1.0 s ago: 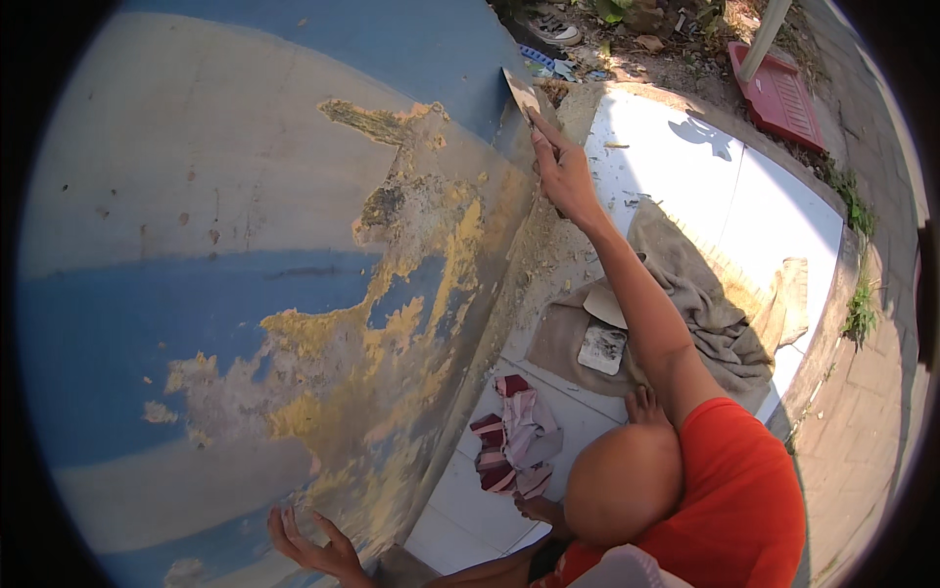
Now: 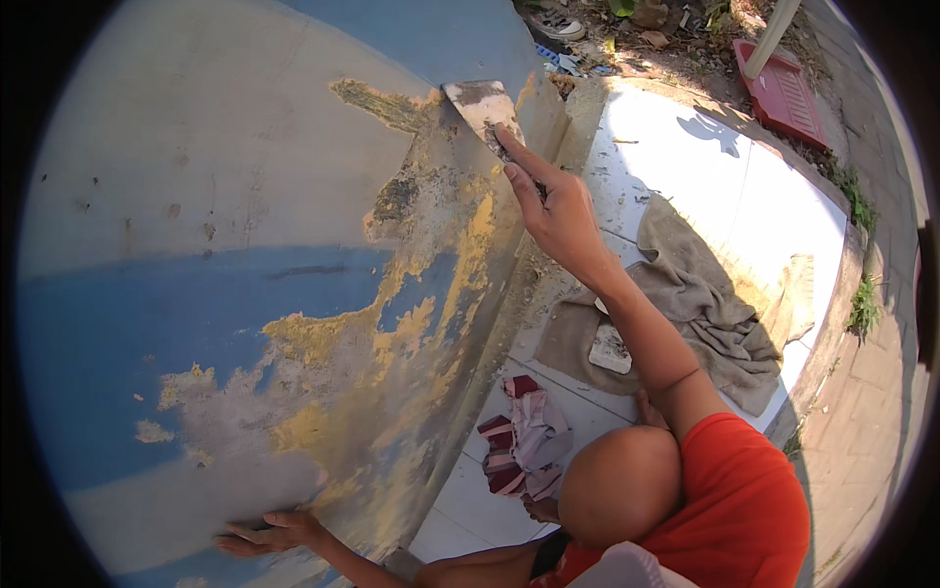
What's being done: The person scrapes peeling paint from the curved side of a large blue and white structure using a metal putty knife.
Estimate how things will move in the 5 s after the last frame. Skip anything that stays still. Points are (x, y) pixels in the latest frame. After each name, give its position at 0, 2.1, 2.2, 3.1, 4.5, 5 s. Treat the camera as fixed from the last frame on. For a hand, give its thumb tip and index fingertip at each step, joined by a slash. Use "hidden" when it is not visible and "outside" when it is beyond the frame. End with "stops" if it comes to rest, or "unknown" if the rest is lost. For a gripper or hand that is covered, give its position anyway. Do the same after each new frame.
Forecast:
metal putty knife with black handle: (502, 137) (510, 130) (515, 122) (508, 91) (577, 251) (434, 396)
right hand: (511, 181)/(501, 139) (507, 165)/(536, 125) (511, 161)/(539, 121) (500, 131)/(523, 91) (622, 319)/(621, 211) (489, 426)/(439, 391)

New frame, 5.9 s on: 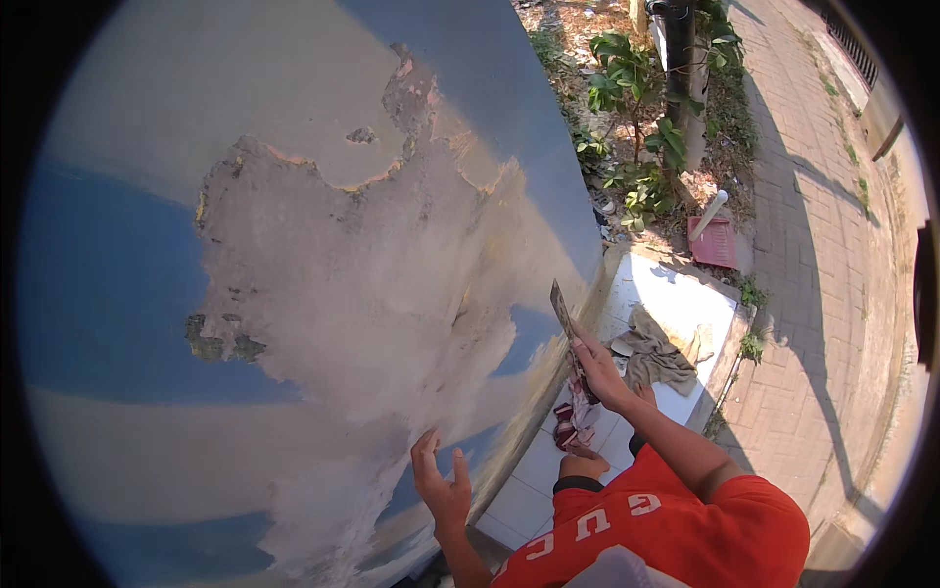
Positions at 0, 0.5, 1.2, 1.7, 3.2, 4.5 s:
metal putty knife with black handle: (571, 332) (520, 300) (529, 289) stops
left hand: (458, 450)/(438, 428) (530, 340)/(518, 307) (531, 303)/(528, 279) (522, 300)/(534, 296) (538, 298)/(540, 286) (536, 288)/(547, 295)
right hand: (577, 339)/(569, 323) (523, 326)/(528, 293) (538, 312)/(536, 281) (539, 314)/(534, 283) (545, 311)/(543, 283) (547, 308)/(542, 280)

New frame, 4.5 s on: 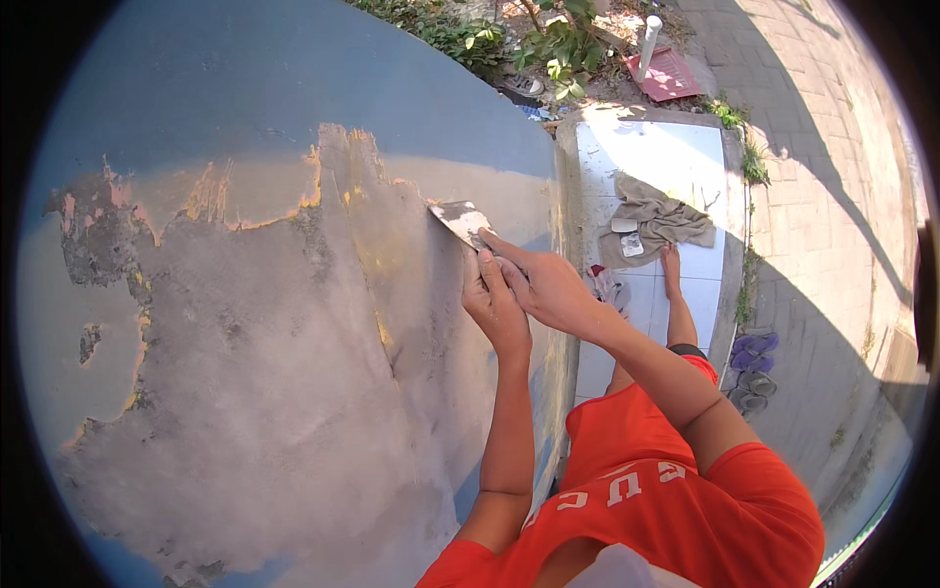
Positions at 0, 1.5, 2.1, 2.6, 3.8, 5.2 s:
left hand: (480, 243)/(500, 239) (489, 246)/(502, 242) (486, 240)/(509, 251) (483, 245)/(510, 259) (475, 243)/(501, 262) (470, 234)/(498, 257)
right hand: (507, 258)/(485, 226) (517, 267)/(492, 232) (522, 271)/(494, 238) (520, 273)/(488, 235) stops

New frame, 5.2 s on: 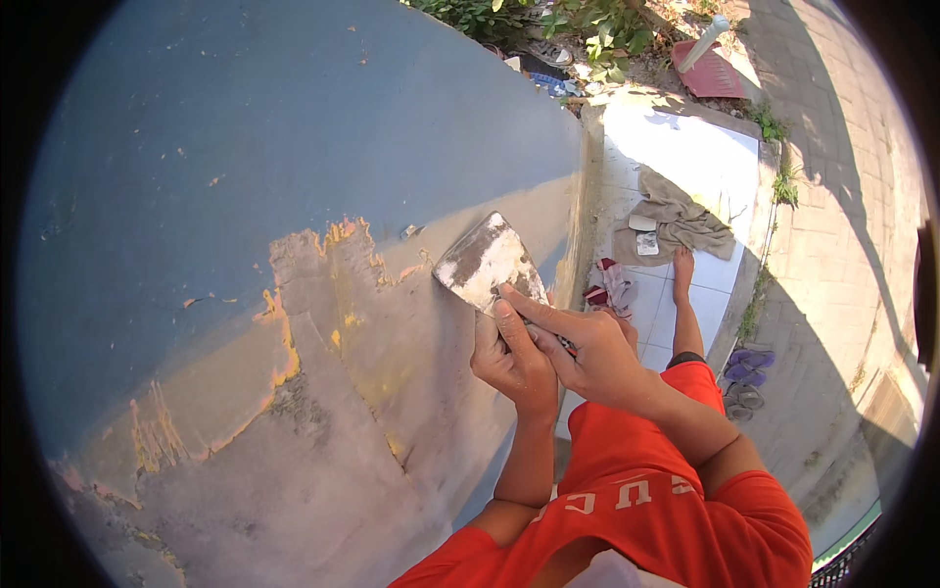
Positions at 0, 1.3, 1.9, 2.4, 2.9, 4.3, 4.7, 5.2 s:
metal putty knife with black handle: (505, 284) (500, 274) (507, 281) (509, 280) (496, 281) (469, 318) (474, 285) (465, 303)
left hand: (496, 301)/(525, 325) (488, 292)/(523, 318) (491, 299)/(529, 316) (487, 298)/(525, 311) (475, 297)/(517, 311) (416, 582)/(382, 569) outside outside
right hand: (541, 339)/(510, 285) (537, 329)/(502, 275) (541, 333)/(506, 284) (537, 330)/(503, 276) (534, 333)/(495, 283) (481, 358)/(468, 293) (481, 330)/(474, 252) (472, 332)/(468, 259)

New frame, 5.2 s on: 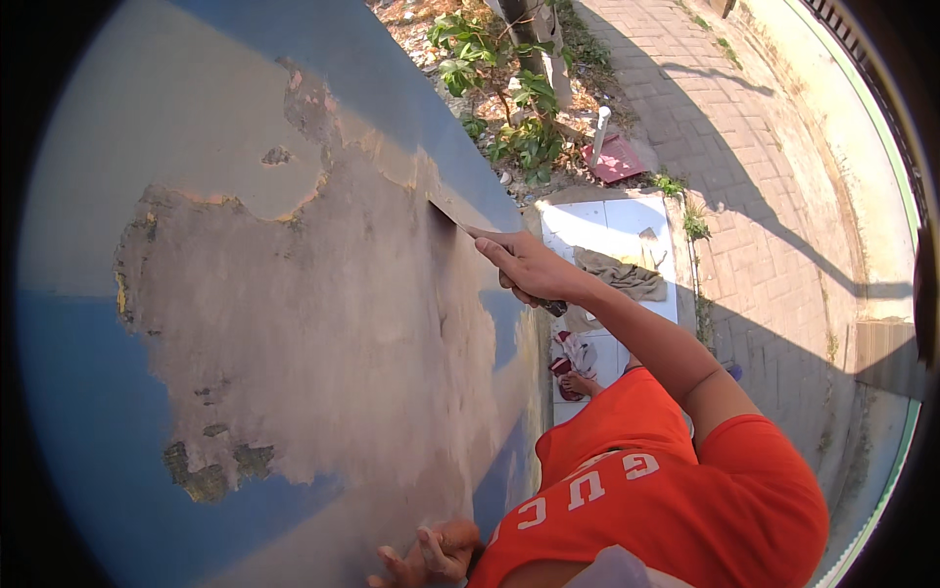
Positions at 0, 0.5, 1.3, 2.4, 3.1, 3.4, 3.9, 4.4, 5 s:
metal putty knife with black handle: (470, 234) (554, 262) (533, 337) (506, 343) (537, 359) (513, 366) (502, 362) (502, 374) (499, 371)
left hand: (435, 526)/(408, 524) (431, 517)/(401, 511) (546, 367)/(526, 344) (492, 357)/(510, 345) (514, 364)/(528, 354) (507, 406)/(522, 397) (517, 444)/(513, 430) (518, 456)/(507, 434) (523, 444)/(515, 429)
right hand: (478, 231)/(468, 221) (542, 266)/(541, 250) (551, 365)/(539, 343) (532, 360)/(506, 329) (533, 383)/(532, 336) (496, 360)/(516, 359) (493, 362)/(510, 357) (507, 368)/(521, 361) (505, 369)/(519, 363)

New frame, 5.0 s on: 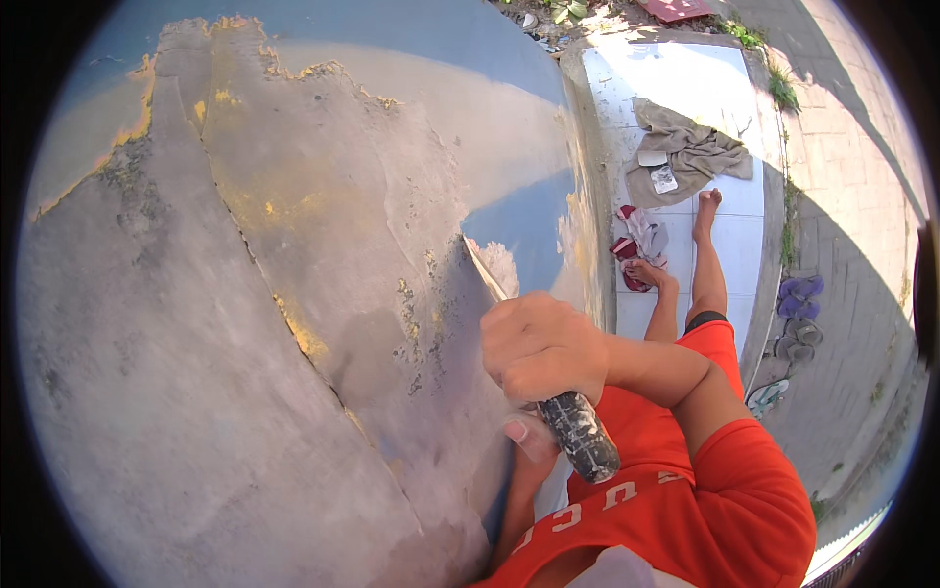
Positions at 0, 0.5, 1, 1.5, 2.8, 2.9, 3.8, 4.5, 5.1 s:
metal putty knife with black handle: (526, 338) (522, 341) (641, 252) (702, 238) (703, 171) (682, 165) (557, 136) (466, 192) (463, 187)
left hand: (568, 415)/(560, 389) (563, 410)/(563, 392) (564, 409)/(577, 422) (547, 263)/(496, 215) (473, 399)/(438, 399) (465, 411)/(434, 405) (436, 407)/(421, 428) (439, 413)/(426, 441) (437, 412)/(423, 440)
right hand: (507, 417)/(541, 391) (505, 391)/(538, 367) (648, 235)/(654, 226) (693, 274)/(700, 237) (706, 173)/(696, 161) (685, 168)/(678, 157) (749, 94)/(571, 39) (416, 242)/(398, 171) (413, 119)/(411, 127)

